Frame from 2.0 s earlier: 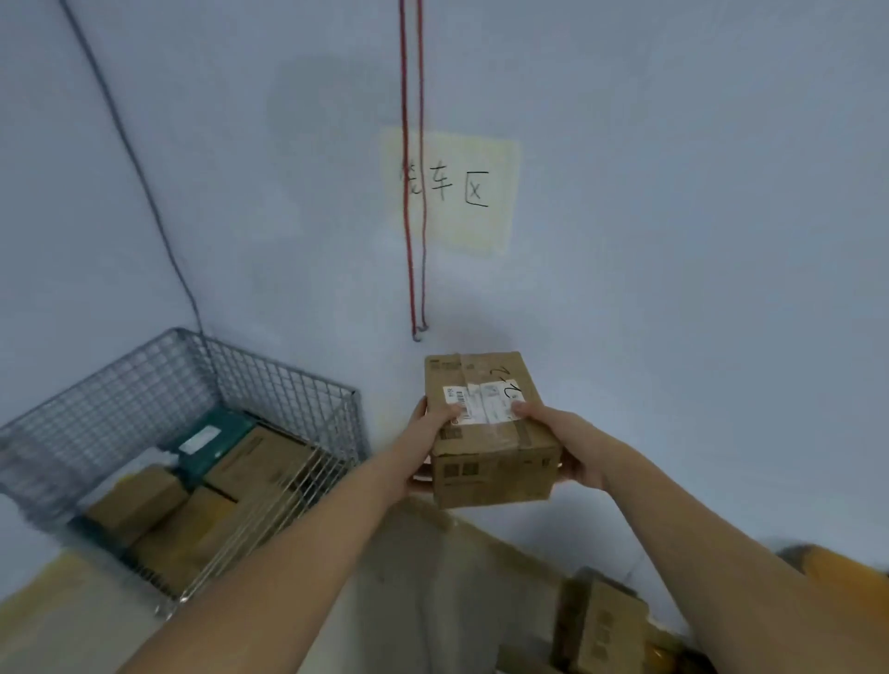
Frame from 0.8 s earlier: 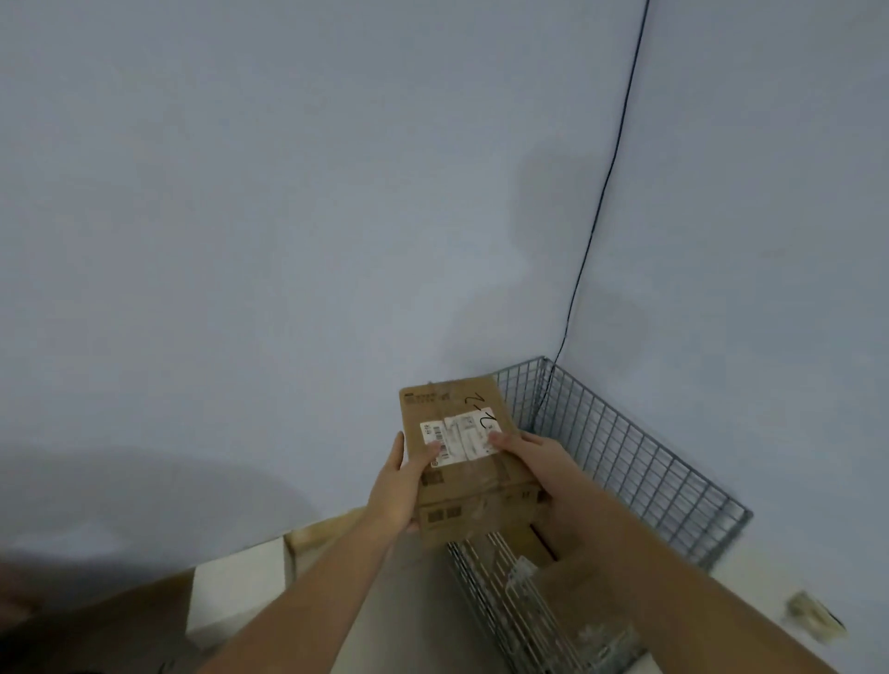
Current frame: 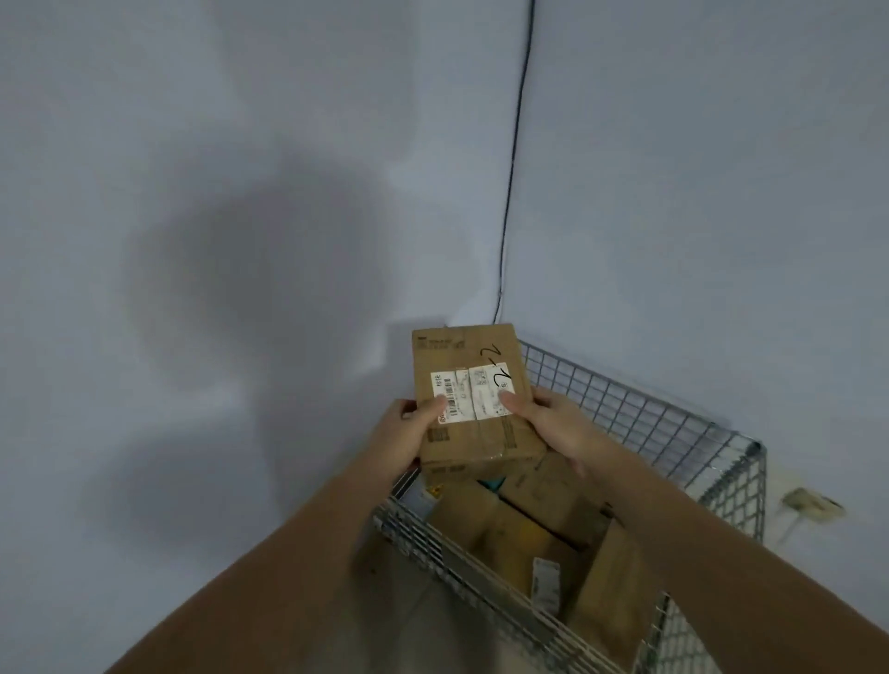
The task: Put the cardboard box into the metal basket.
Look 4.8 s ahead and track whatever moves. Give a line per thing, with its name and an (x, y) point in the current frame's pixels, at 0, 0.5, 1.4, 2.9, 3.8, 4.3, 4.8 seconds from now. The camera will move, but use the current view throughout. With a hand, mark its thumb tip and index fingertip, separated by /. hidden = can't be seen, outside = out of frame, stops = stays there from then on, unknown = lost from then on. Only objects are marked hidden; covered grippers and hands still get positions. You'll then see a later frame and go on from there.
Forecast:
cardboard box with white label marked 2-2: (475, 400) (529, 446) (502, 544) hidden hidden hidden hidden
left hand: (446, 397)/(440, 410) (507, 442)/(504, 448) (488, 527)/(478, 527) outside unknown
right hand: (499, 393)/(501, 391) (541, 454)/(557, 459) (506, 569)/(522, 580) unknown

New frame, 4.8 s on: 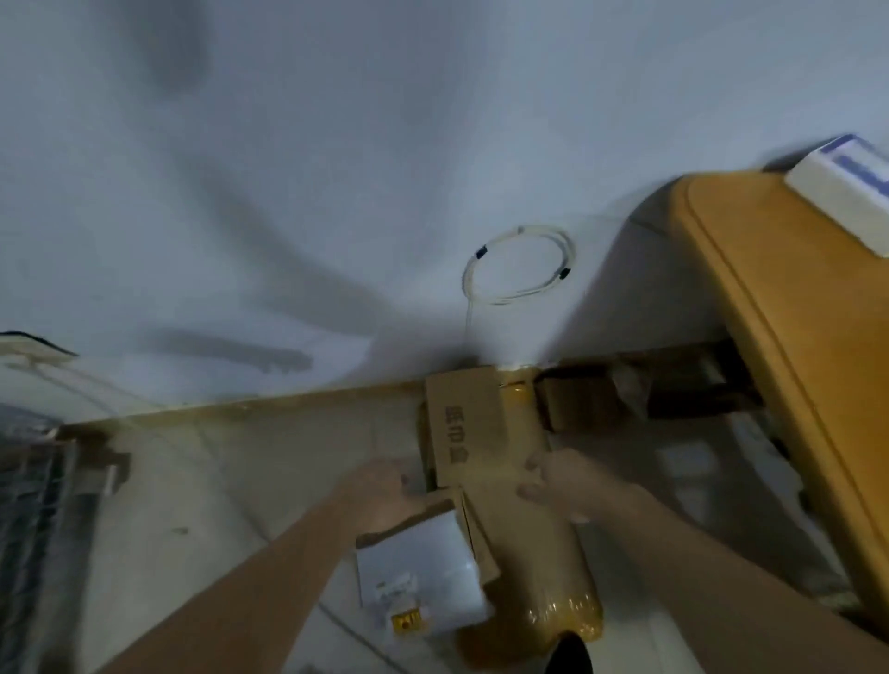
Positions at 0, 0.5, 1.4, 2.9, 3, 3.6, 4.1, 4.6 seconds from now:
cardboard box printed 纸巾盒: (467, 424) (467, 424) hidden hidden hidden hidden outside outside
left hand: (442, 490)/(427, 485) (439, 438)/(431, 440) unknown
right hand: (520, 488)/(526, 471) (487, 440)/(501, 436) unknown

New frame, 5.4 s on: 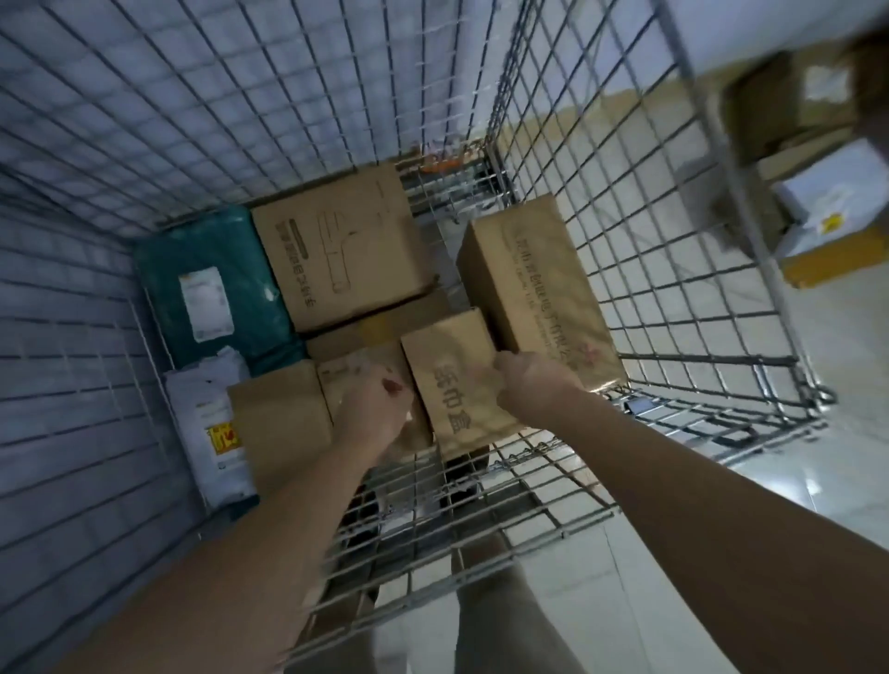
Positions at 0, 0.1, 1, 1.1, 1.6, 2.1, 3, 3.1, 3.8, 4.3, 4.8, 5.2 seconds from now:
taped cardboard box with QR shipping label: (803, 97) (803, 97) (803, 97) (803, 97) (803, 97) (803, 97) (803, 97) (803, 97) (812, 92) outside outside hidden
right hand: (508, 389)/(506, 373) (528, 389)/(532, 373) unknown

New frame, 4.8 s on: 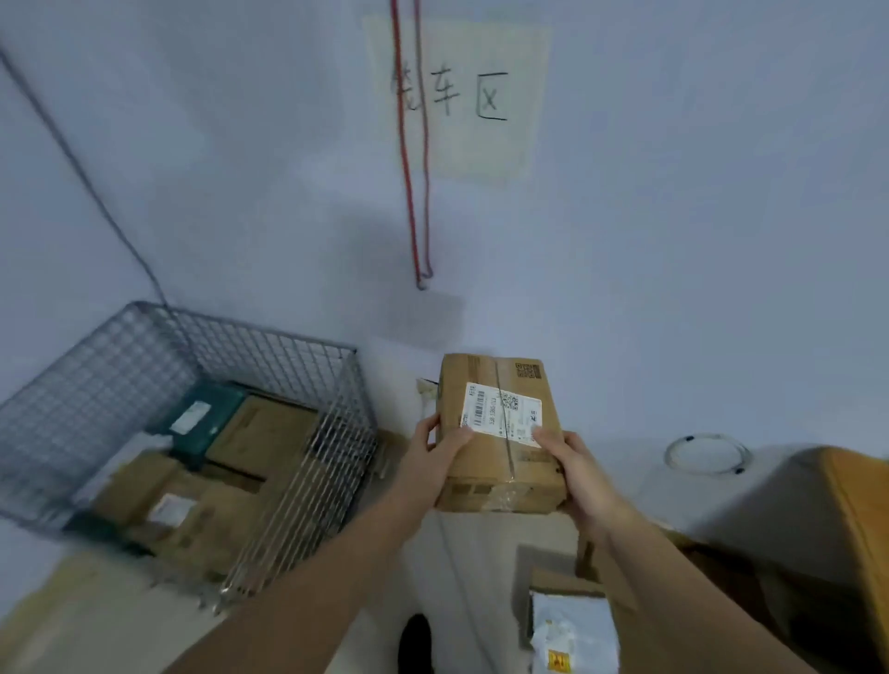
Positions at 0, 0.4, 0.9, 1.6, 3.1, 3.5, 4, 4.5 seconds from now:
taped cardboard box with QR shipping label: (499, 431) (186, 539) outside outside (171, 391) (185, 401) stops
left hand: (470, 430)/(447, 416) (56, 586)/(89, 566) outside outside (138, 390)/(136, 397) (157, 415)/(153, 399) (54, 354)/(66, 350) outside/(24, 341)
right hand: (532, 433)/(534, 439) (204, 531)/(219, 508) outside outside (169, 397)/(187, 390) (178, 411)/(199, 408) (103, 370)/(138, 364) outside/(23, 393)

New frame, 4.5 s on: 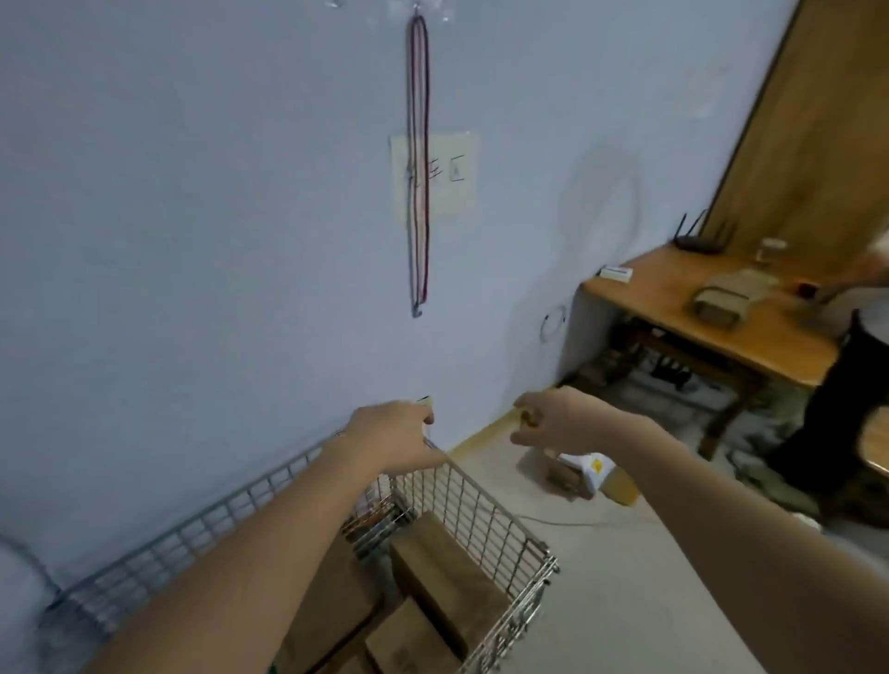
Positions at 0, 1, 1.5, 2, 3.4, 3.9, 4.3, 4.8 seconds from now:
flat cardboard box marked 4-4: (550, 417) (550, 417) (550, 417) (550, 417) (563, 371) (578, 294) (603, 313) (641, 438)
left hand: (452, 453)/(435, 418) (687, 354)/(668, 337) (670, 328)/(647, 323) (607, 336)/(591, 332) (562, 377)/(556, 378) (572, 298)/(559, 305) (609, 316)/(588, 335) (683, 460)/(653, 500)
right hand: (508, 436)/(513, 404) (758, 359)/(755, 344) (718, 317)/(706, 308) (643, 330)/(637, 326) (577, 377)/(579, 381) (591, 282)/(584, 293) (614, 296)/(596, 302) (643, 400)/(601, 398)

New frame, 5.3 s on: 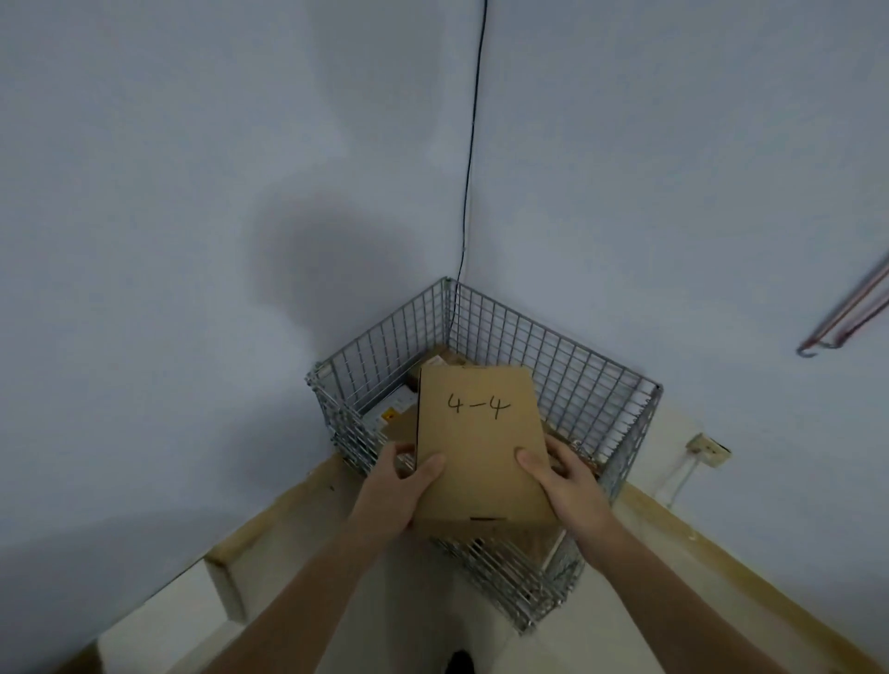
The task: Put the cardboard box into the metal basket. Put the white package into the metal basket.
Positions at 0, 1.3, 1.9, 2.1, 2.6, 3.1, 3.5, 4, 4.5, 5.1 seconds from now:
flat cardboard box marked 4-4: (481, 446) (469, 390) (476, 406) stops
left hand: (440, 452)/(419, 445) (446, 364)/(440, 364) (457, 407)/(458, 400) (458, 398)/(457, 395) (458, 292)/(469, 289) (496, 335)/(550, 327) (636, 629)/(734, 611) outside outside outside
right hand: (519, 447)/(536, 431) (470, 387)/(490, 393) (478, 411)/(493, 414) (479, 405)/(498, 409) (493, 319)/(525, 321) (508, 386)/(590, 400) outside outside outside outside

